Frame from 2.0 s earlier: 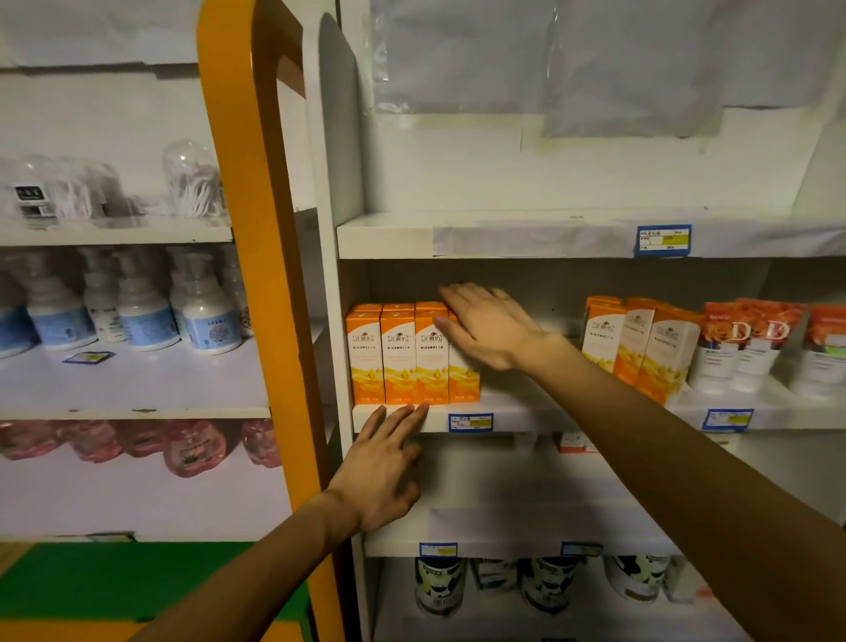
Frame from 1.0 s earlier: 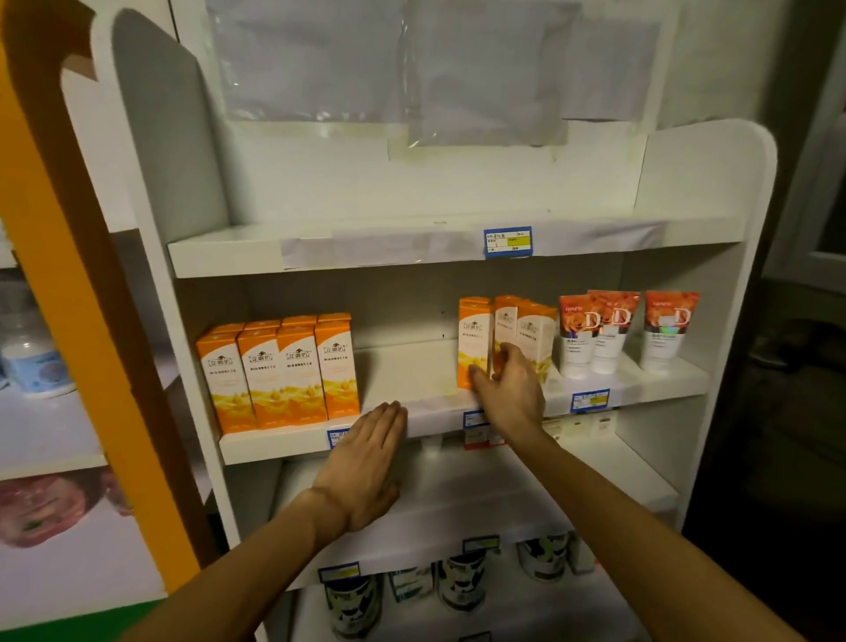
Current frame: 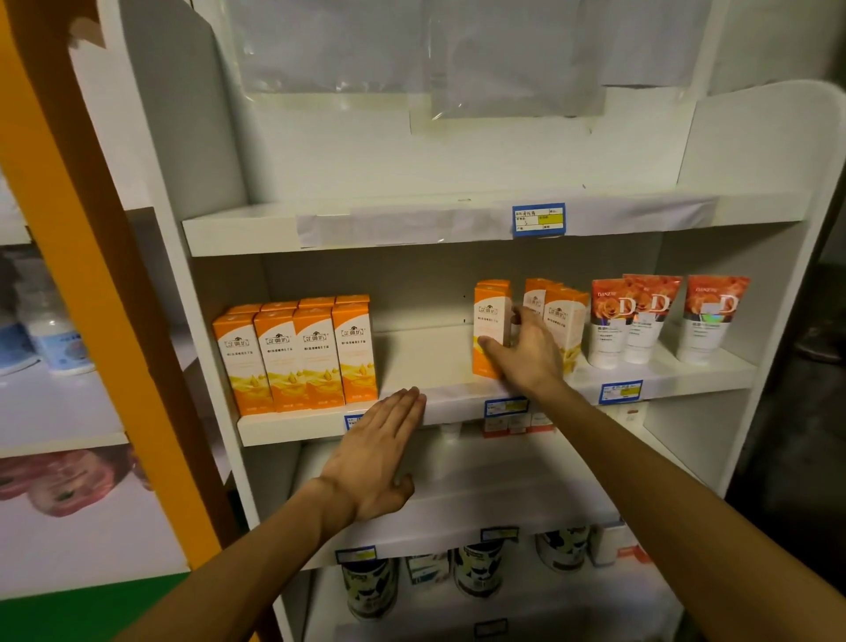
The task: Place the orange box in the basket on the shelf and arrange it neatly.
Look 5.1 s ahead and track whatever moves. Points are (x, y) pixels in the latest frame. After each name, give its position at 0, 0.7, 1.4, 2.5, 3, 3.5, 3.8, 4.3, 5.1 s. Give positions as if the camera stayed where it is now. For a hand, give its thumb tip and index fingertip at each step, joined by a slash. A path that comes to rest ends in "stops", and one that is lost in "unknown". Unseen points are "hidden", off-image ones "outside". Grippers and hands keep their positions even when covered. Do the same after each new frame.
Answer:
pair of orange and white boxes: (490, 327) (458, 323) (396, 350) (376, 346) (379, 347) (375, 345) (354, 370) stops
left hand: (418, 472)/(423, 390) (388, 480)/(395, 401) (341, 487)/(353, 420) (333, 485)/(355, 425) (331, 484)/(352, 440) (332, 485)/(351, 445) (332, 484)/(352, 444) (335, 486)/(353, 451) (331, 490)/(350, 451)
right hand: (481, 336)/(508, 309) (450, 336)/(478, 298) (404, 361)/(412, 322) (372, 375)/(388, 340) (361, 377)/(377, 343) (353, 380)/(386, 331) (356, 323)/(400, 258) (333, 329)/(349, 292) (337, 317)/(350, 297)

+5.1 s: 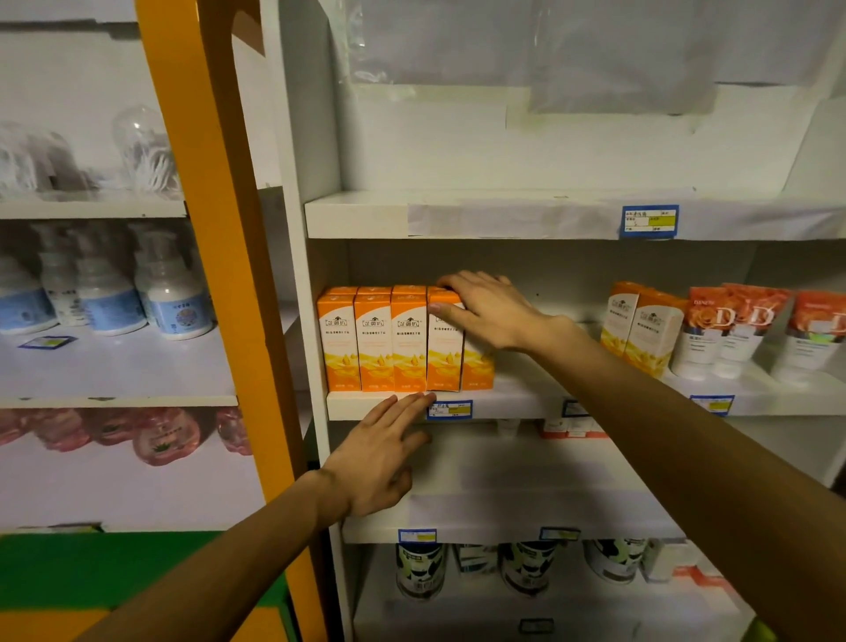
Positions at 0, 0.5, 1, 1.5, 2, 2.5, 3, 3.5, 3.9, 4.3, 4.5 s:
pair of orange and white boxes: (478, 363) (478, 363) (478, 363) (479, 350) (480, 354) (481, 361) (481, 342) stops
left hand: (413, 470)/(430, 435) (415, 471)/(431, 435) (412, 474)/(430, 439) (409, 473)/(427, 440) (413, 472)/(429, 438) (410, 351)/(405, 302) (429, 317)/(419, 274) (425, 309)/(425, 278) (432, 314)/(428, 277) (438, 319)/(441, 286) (438, 321)/(442, 282)
right hand: (433, 305)/(440, 286) (427, 323)/(435, 289) (420, 328)/(434, 282) (422, 322)/(436, 297) (424, 331)/(435, 295) (434, 326)/(452, 273) (448, 325)/(494, 265) (442, 335)/(466, 303) (445, 341)/(475, 299) (465, 328)/(477, 307) (457, 333)/(479, 303)

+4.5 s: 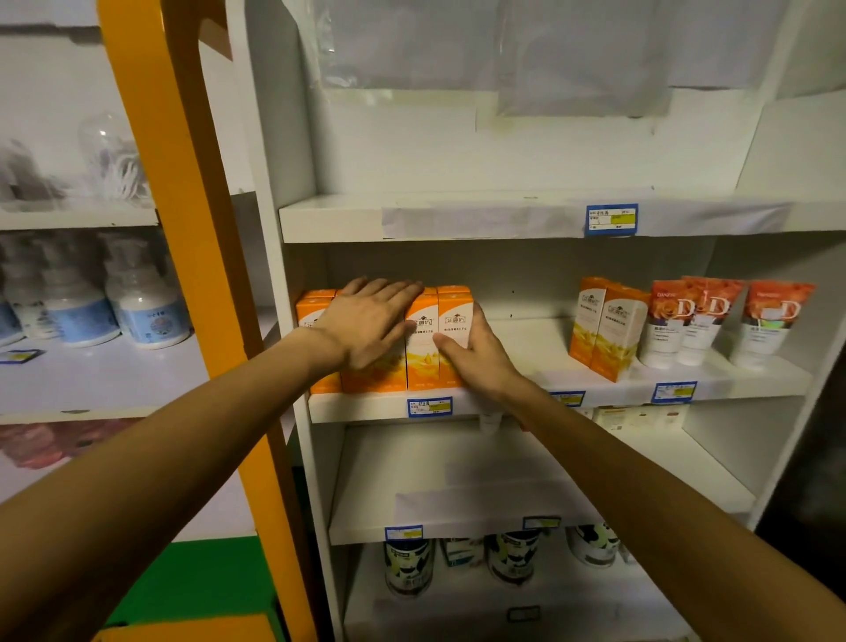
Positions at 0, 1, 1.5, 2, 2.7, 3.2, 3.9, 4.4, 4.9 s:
pair of orange and white boxes: (608, 328) (608, 328) (613, 325) (610, 326) (573, 330) (574, 329) (568, 328) (562, 324) (545, 326)
left hand: (415, 321)/(418, 283) (552, 375)/(545, 309) (574, 341)/(550, 306) (590, 331)/(586, 322) (548, 338)/(544, 329) (558, 353)/(546, 339) (524, 429)/(516, 375) (492, 445)/(490, 394) (460, 450)/(461, 400)
right hand: (434, 332)/(455, 302) (623, 346)/(653, 335) (617, 346)/(634, 334) (622, 347)/(635, 328) (590, 347)/(591, 323) (581, 350)/(575, 333) (556, 356)/(560, 340) (538, 346)/(557, 334) (523, 346)/(541, 339)

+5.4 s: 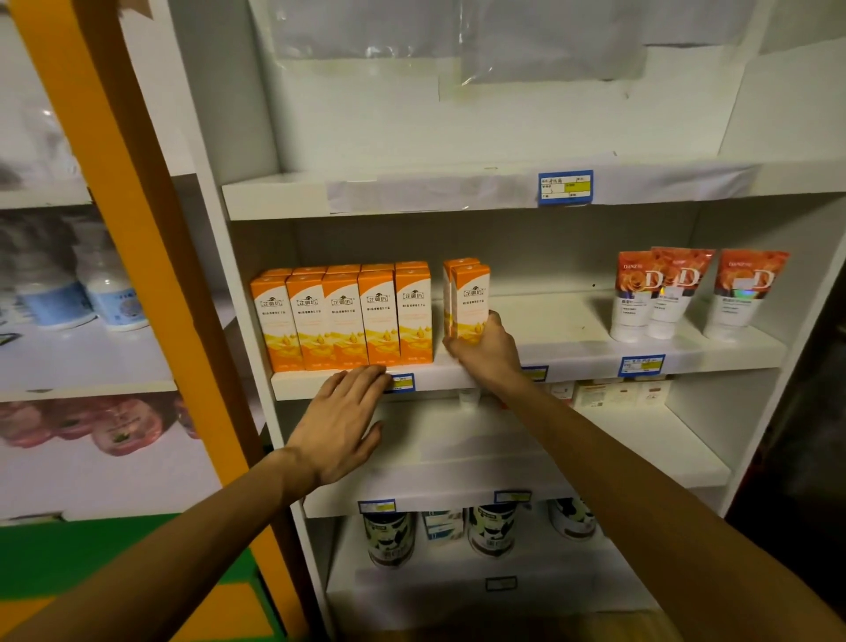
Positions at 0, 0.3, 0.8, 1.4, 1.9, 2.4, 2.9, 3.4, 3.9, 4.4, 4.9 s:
pair of orange and white boxes: (467, 303) (458, 307) (445, 309) stops
orange and white rose-print tube: (634, 297) (634, 297) (634, 297) (634, 297) (634, 297) (634, 297) (634, 297) (634, 297) (633, 290) (592, 295) (585, 298)
orange and white rose-print tube: (677, 291) (677, 291) (677, 291) (677, 291) (677, 291) (677, 291) (677, 291) (677, 291) (675, 289) (662, 296) (647, 299)
left hand: (384, 423)/(384, 375) (379, 424)/(381, 377) (370, 430)/(379, 377) (367, 434)/(380, 378) (368, 434)/(381, 378) (386, 431)/(401, 379) (529, 396)/(532, 335) (609, 331)/(569, 292) (641, 325)/(624, 304) (601, 327)/(585, 308) (595, 336)/(574, 313)
right hand: (447, 339)/(473, 317) (447, 348)/(466, 317) (444, 350)/(452, 321) (443, 344)/(444, 311) (449, 337)/(447, 313) (474, 359)/(484, 321) (582, 379)/(573, 348) (684, 337)/(695, 317) (647, 329)/(671, 309) (640, 337)/(656, 316) (681, 335)/(693, 318)

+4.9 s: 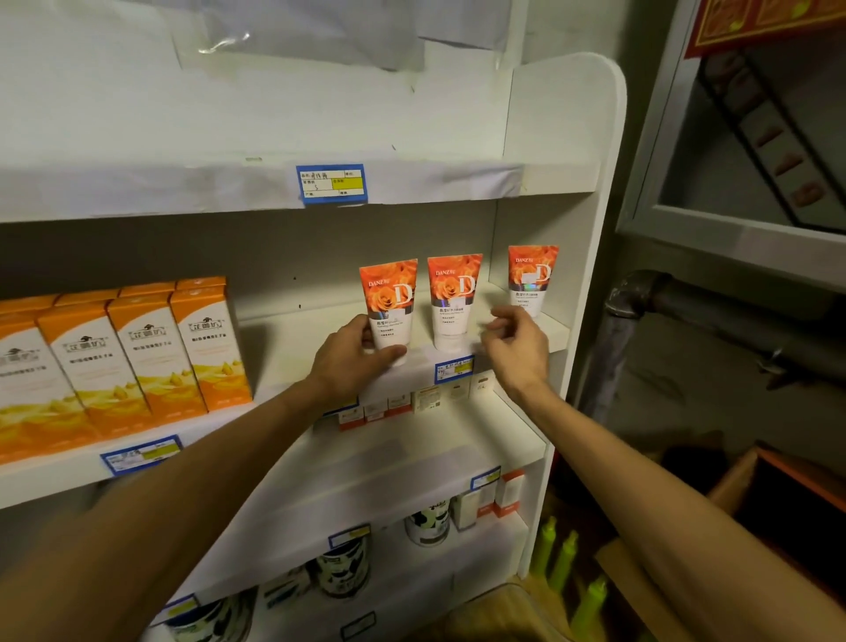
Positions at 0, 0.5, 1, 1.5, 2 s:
orange and white rose-print tube with sticker: (530, 279) (529, 283) (511, 288) (516, 288) (519, 289)
right hand: (485, 334)/(495, 315) (505, 311)/(536, 296) (493, 316)/(523, 297) (498, 319)/(524, 298) (503, 324)/(525, 305)

